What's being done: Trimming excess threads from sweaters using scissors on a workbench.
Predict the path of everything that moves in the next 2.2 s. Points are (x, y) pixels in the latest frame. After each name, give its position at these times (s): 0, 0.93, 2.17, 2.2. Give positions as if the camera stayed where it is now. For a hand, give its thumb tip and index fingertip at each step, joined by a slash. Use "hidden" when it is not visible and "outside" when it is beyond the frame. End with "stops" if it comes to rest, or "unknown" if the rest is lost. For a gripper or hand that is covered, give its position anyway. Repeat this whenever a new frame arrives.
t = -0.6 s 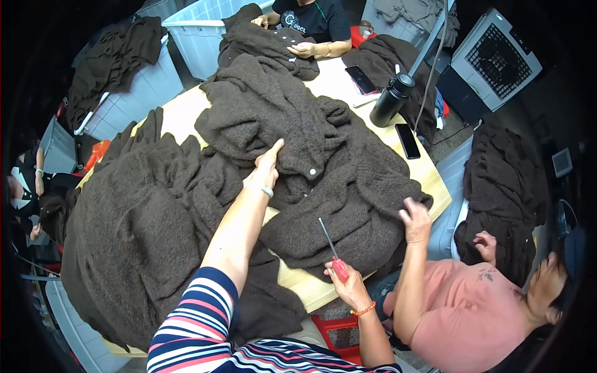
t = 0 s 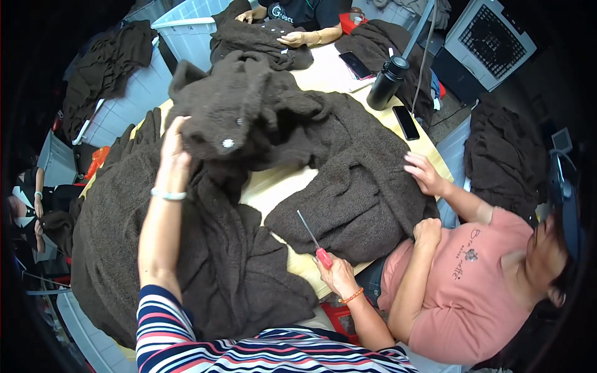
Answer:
dark brown buttoned sweater: (229, 110) (132, 246) (113, 263) (113, 263)
red-handled screwdriver-like tool: (318, 247) (240, 264) (180, 315) (179, 316)
left hand: (186, 115)/(191, 111) (101, 288)/(92, 281) (129, 259)/(131, 253) (130, 259)/(132, 254)
right hand: (315, 259)/(321, 258) (254, 286)/(251, 272) (202, 332)/(207, 325) (203, 334)/(207, 327)

